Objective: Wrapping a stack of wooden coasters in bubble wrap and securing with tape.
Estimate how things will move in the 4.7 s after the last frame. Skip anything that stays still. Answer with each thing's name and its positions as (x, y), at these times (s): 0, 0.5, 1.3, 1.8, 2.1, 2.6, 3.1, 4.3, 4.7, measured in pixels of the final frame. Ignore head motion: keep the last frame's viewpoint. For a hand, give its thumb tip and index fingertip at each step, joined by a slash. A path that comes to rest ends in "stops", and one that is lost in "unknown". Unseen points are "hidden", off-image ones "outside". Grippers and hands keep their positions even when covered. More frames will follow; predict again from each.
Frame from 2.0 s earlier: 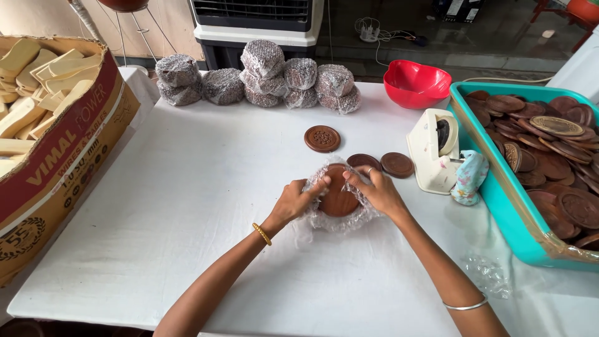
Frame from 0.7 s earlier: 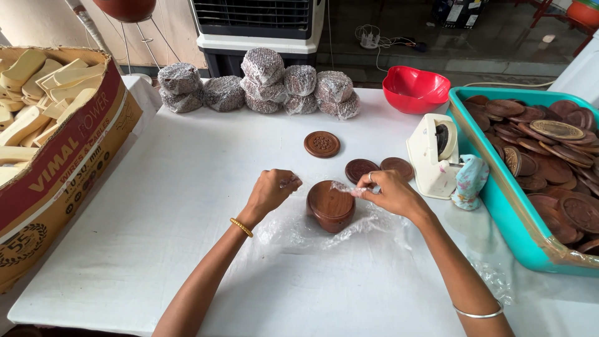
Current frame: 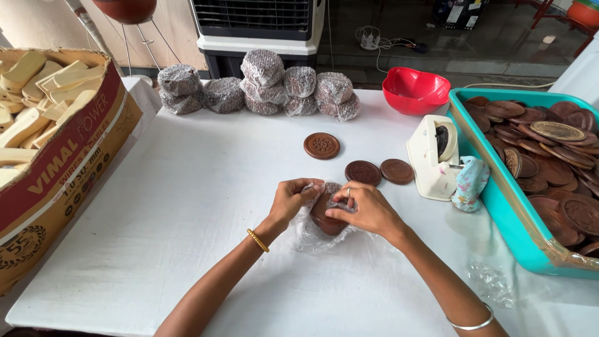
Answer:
stack of wooden coasters: (328, 213) (331, 205) (336, 206) (339, 207) (336, 211) (340, 216) (341, 212) stops
bubble wrap sheet: (326, 219) (336, 208) (336, 208) (338, 208) (330, 216) (334, 216) (339, 213) stops
left hand: (317, 187)/(321, 183) (344, 216)/(343, 201) (347, 232)/(347, 206) (346, 230)/(344, 180) (319, 183)/(324, 168) (312, 233)/(339, 208) (334, 218)/(345, 217) (349, 205)/(357, 188) (351, 209)/(358, 192)
right hand: (328, 214)/(334, 202) (345, 205)/(344, 201) (364, 212)/(355, 201) (347, 204)/(342, 187) (341, 200)/(336, 186) (340, 200)/(336, 190) (342, 199)/(338, 190) (329, 230)/(330, 209) (349, 245)/(343, 243)

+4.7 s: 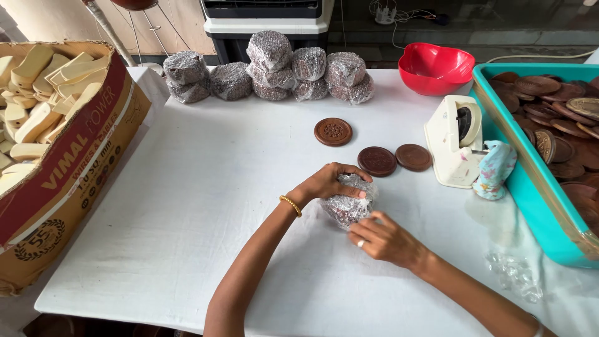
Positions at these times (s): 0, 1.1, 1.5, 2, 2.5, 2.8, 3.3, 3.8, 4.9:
left hand: (362, 200)/(369, 181) (365, 198)/(371, 181) (365, 198)/(371, 182) (365, 196)/(370, 181) (363, 197)/(369, 180) (363, 195)/(368, 180) (364, 195)/(369, 180) (366, 191)/(370, 180) (359, 193)/(348, 188)
right hand: (360, 237)/(353, 234) (366, 226)/(367, 216) (366, 220)/(358, 213) (367, 222)/(356, 218) (359, 233)/(359, 221) (340, 238)/(357, 218) (357, 222)/(366, 217) (359, 220)/(377, 203) (361, 216)/(377, 189)

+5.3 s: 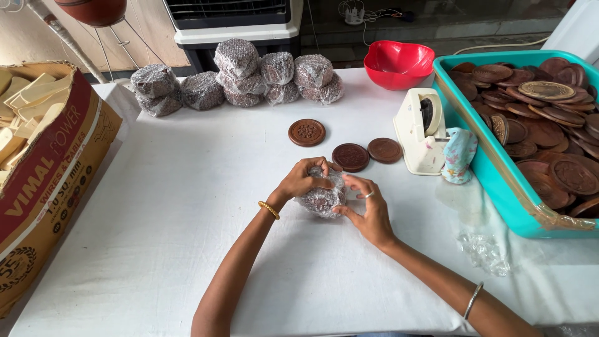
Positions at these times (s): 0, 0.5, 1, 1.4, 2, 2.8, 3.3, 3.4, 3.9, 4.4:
light blue floral cloth: (459, 155) (459, 155) (459, 155) (459, 155) (461, 146) (461, 204) (456, 197) stops
strip of clear tape: hidden hidden hidden hidden hidden hidden hidden hidden (442, 132) (441, 149)
left hand: (330, 186)/(324, 178) (332, 177)/(339, 177) (335, 212)/(341, 184) stops
right hand: (333, 210)/(346, 175) (333, 210)/(334, 194) (336, 205)/(335, 191) (340, 199)/(335, 189) (447, 147)/(451, 135) (449, 178)/(448, 175) (441, 134)/(443, 138) (442, 133)/(445, 136) (446, 125)/(451, 130) (445, 154)/(442, 157)

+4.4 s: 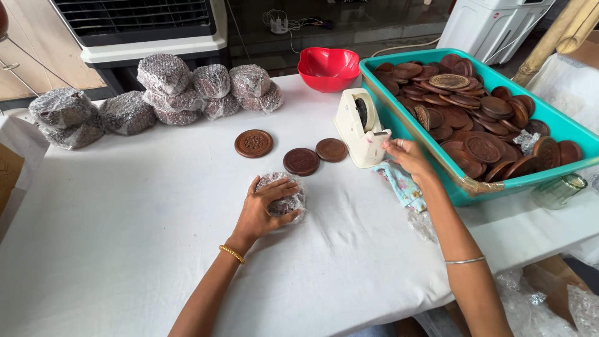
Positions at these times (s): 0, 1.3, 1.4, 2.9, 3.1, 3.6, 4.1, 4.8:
strip of clear tape: (379, 140) (297, 207) (297, 206) (304, 194) (307, 179) hidden hidden hidden
left hand: (299, 216)/(297, 191) (297, 216)/(295, 190) (297, 217)/(295, 191) (298, 219)/(297, 190) (300, 223)/(298, 191) (278, 194)/(265, 161) (277, 188)/(270, 173) (275, 191)/(265, 174)
right hand: (384, 145)/(382, 148) (298, 214)/(306, 208) (297, 212)/(305, 206) (302, 197)/(312, 186) (310, 174)/(316, 166) (291, 181)/(279, 170) (297, 193)/(289, 166) (293, 190)/(287, 182)

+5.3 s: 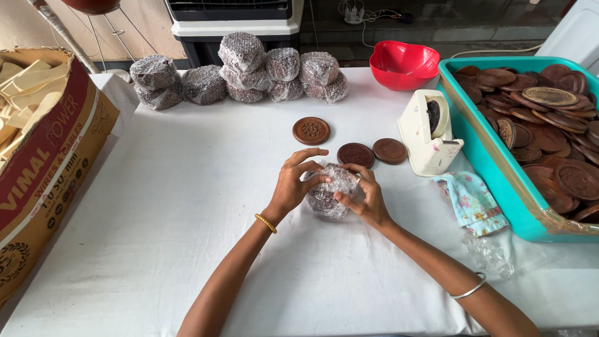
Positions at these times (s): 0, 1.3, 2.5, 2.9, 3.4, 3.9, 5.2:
left hand: (330, 183)/(326, 174) (309, 191)/(307, 184) (320, 185)/(322, 183) (322, 185)/(327, 171) (322, 177)/(321, 180) (328, 175)/(319, 179) (327, 173)/(332, 166)
right hand: (336, 197)/(336, 179) (343, 180)/(339, 178) (331, 182)/(334, 178) (331, 196)/(329, 183) (327, 187)/(336, 174) (338, 178)/(336, 180) (448, 136)/(447, 142)

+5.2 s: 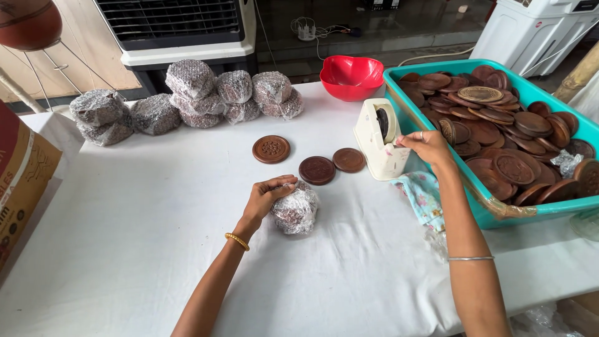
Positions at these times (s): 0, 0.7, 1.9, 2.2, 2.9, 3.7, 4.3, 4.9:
strip of clear tape: hidden (397, 151) (402, 175) (350, 178) (287, 193) (296, 191) (291, 194) hidden
right hand: (399, 139)/(399, 144) (401, 155)/(403, 158) (409, 173)/(410, 174) (351, 175)/(354, 175) (287, 198)/(299, 190) (298, 195)/(306, 187) (289, 199)/(288, 177) (300, 207)/(303, 183)

